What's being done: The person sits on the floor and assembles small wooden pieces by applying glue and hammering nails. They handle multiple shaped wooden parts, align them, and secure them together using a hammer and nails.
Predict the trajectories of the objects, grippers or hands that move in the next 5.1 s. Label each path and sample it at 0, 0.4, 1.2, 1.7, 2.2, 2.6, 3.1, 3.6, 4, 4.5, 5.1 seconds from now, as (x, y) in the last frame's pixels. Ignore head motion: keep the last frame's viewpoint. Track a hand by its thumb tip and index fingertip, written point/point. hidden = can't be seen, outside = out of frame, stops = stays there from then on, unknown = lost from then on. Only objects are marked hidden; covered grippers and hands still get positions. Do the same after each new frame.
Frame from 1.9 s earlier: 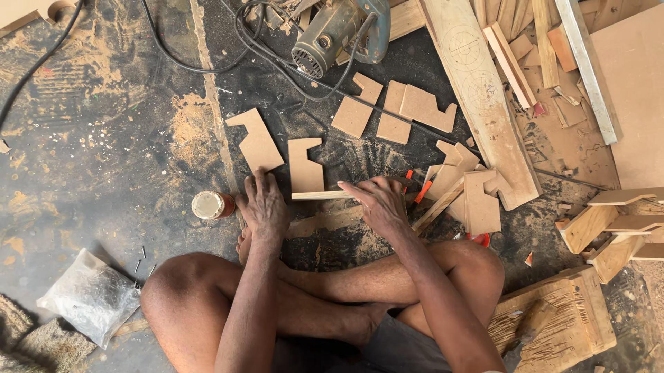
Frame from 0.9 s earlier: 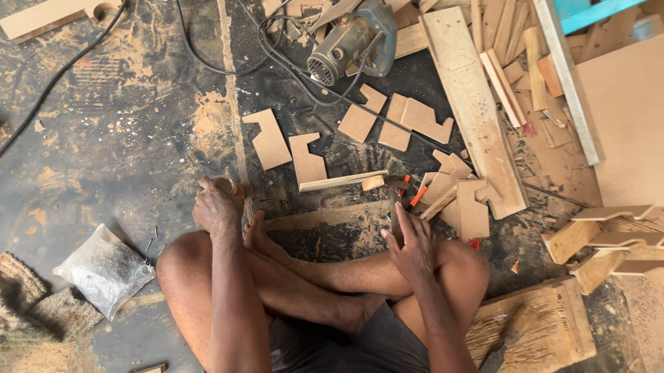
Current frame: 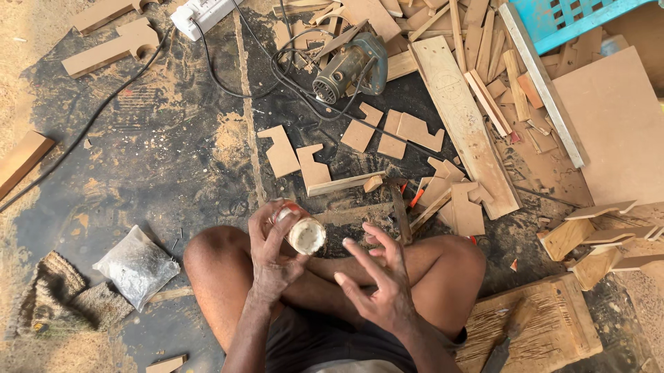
small glue jar: (300, 229) (309, 245) (318, 256) (306, 240) (257, 189) stops
short wooden board: (345, 183) (345, 183) (345, 183) (345, 183) (345, 183) (345, 183) (343, 179) (342, 175) (340, 169) (338, 162) (336, 149)
left hand: (313, 241)/(296, 213) (324, 259)/(312, 234) (328, 270)/(322, 244) (317, 251)/(300, 224) (269, 197)/(243, 185) (270, 201)/(256, 188) (312, 204)/(311, 189) (313, 201)/(310, 195) stops
right hand: (340, 279)/(350, 243) (303, 308)/(320, 252) (310, 303)/(328, 275) (347, 295)/(339, 249) (335, 236)/(345, 205) (317, 220)/(328, 187) (315, 222)/(316, 186) (325, 227)/(331, 191) (317, 229)/(329, 187) (319, 226)/(333, 184) (331, 224)/(335, 186)

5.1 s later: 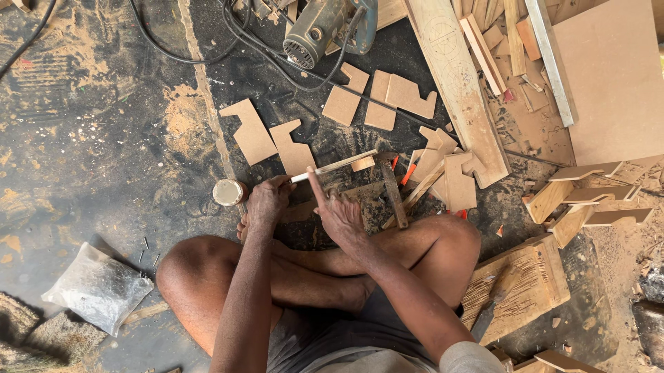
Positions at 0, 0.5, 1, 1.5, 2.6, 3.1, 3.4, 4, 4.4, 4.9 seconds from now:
notched MDF piece: (251, 134) (251, 134) (251, 124) (248, 121) (294, 147) stops
short wooden board: (335, 166) (335, 165) (368, 153) stops
left hand: (294, 185)/(290, 178) (293, 186)/(290, 179) (258, 166)/(249, 133) (270, 159)/(252, 106) (299, 185)/(292, 153) (301, 186)/(297, 159) (300, 186)/(297, 163) (293, 199)/(273, 172) (302, 195)/(290, 182) (301, 193)/(292, 181)
right hand: (317, 209)/(320, 170) (324, 203)/(328, 169) (361, 225)/(380, 195) (358, 219)/(375, 193) (308, 155)/(321, 110) (310, 157)/(323, 114) (311, 164)/(320, 117) (312, 165)/(322, 117) stops

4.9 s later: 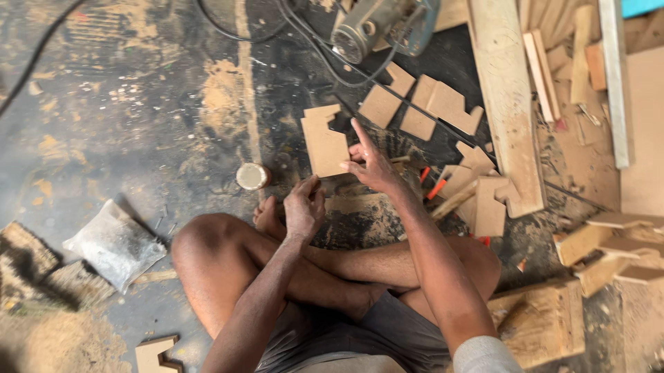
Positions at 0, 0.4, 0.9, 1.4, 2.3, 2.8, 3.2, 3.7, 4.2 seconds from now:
left hand: (321, 189)/(315, 175) (221, 210)/(213, 197) (162, 217)/(159, 218) (170, 207)/(163, 197) (315, 177)/(320, 176) (314, 176)/(320, 175) (316, 174)/(321, 175) stops
right hand: (342, 164)/(358, 119) (349, 160)/(363, 115) (348, 158)/(362, 114) (340, 162)/(355, 116) (334, 167)/(352, 123) (333, 166)/(350, 124) (333, 166)/(350, 123) (333, 166)/(350, 124) (348, 159)/(372, 120)

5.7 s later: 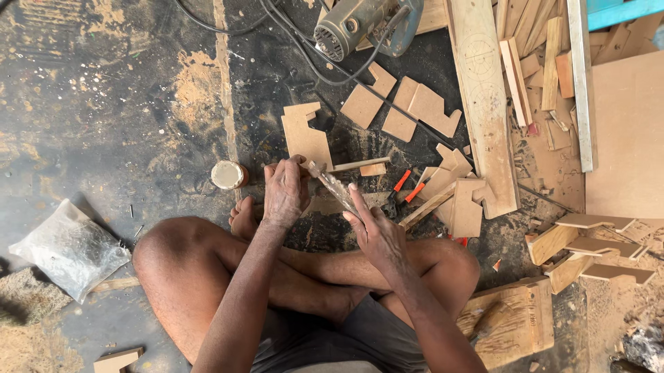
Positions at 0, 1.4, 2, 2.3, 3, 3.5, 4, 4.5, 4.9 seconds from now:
hammer: (334, 188) (340, 184) (345, 134) (331, 135) stops
left hand: (304, 177)/(302, 158) (306, 177)/(303, 157) (305, 175)/(303, 160) (299, 171)/(291, 157) (304, 189)/(294, 174) (300, 180)/(293, 172) (295, 178)/(301, 166) stops
right hand: (350, 216)/(357, 185) (354, 214)/(361, 187) (332, 168)/(341, 157) (322, 167)/(333, 156) stops

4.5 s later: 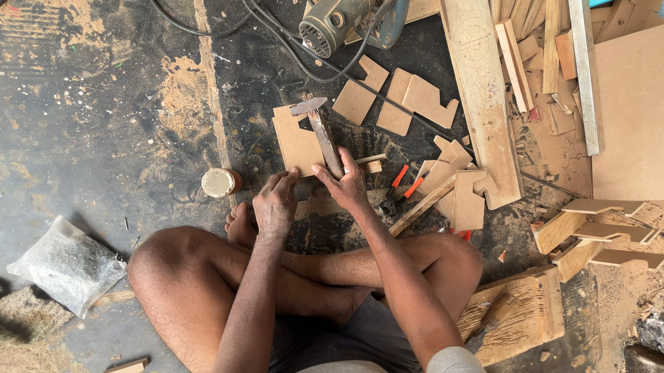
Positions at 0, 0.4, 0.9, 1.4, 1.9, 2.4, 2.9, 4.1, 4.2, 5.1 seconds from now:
hammer: (323, 136) (323, 135) (324, 136) (325, 136) (325, 135) (327, 138) (342, 185) (343, 192) (353, 194) (330, 191)
left hand: (291, 178)/(295, 171) (292, 179)/(296, 169) (298, 158)/(280, 145) (304, 162)/(292, 154) stops
right hand: (315, 168)/(328, 152) (316, 169)/(329, 152) (315, 169)/(328, 155) (317, 169)/(328, 157) (318, 169)/(330, 153) (324, 168)/(332, 152) (350, 214)/(361, 185) (349, 221)/(358, 196) (350, 221)/(360, 197) (345, 225)/(352, 198)

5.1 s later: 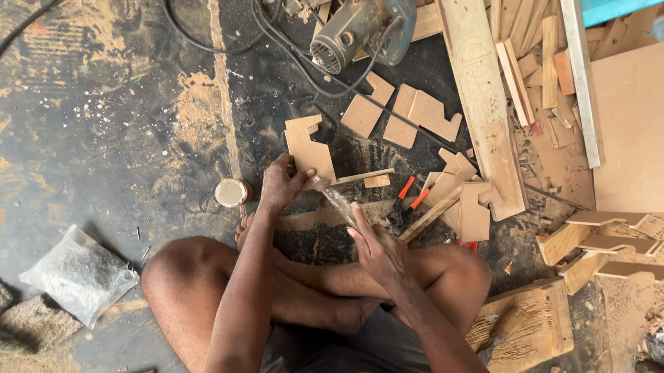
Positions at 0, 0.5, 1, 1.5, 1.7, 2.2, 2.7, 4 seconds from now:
hammer: (338, 202) (353, 203) (336, 199) (351, 201) (335, 200) (348, 204) (335, 201) (375, 177)
left hand: (312, 173)/(298, 167) (310, 171)/(298, 165) (310, 170)/(299, 165) (310, 173)/(299, 169) (311, 172)/(299, 167) (311, 171)/(299, 166) (311, 173)/(299, 168) (303, 195)/(304, 164)
right hand: (353, 235)/(360, 209) (354, 233)/(365, 206) (352, 229)/(359, 203) (354, 233)/(364, 208) (352, 233)/(358, 206) (354, 232)/(362, 206) (352, 233)/(357, 207) (368, 203)/(393, 179)

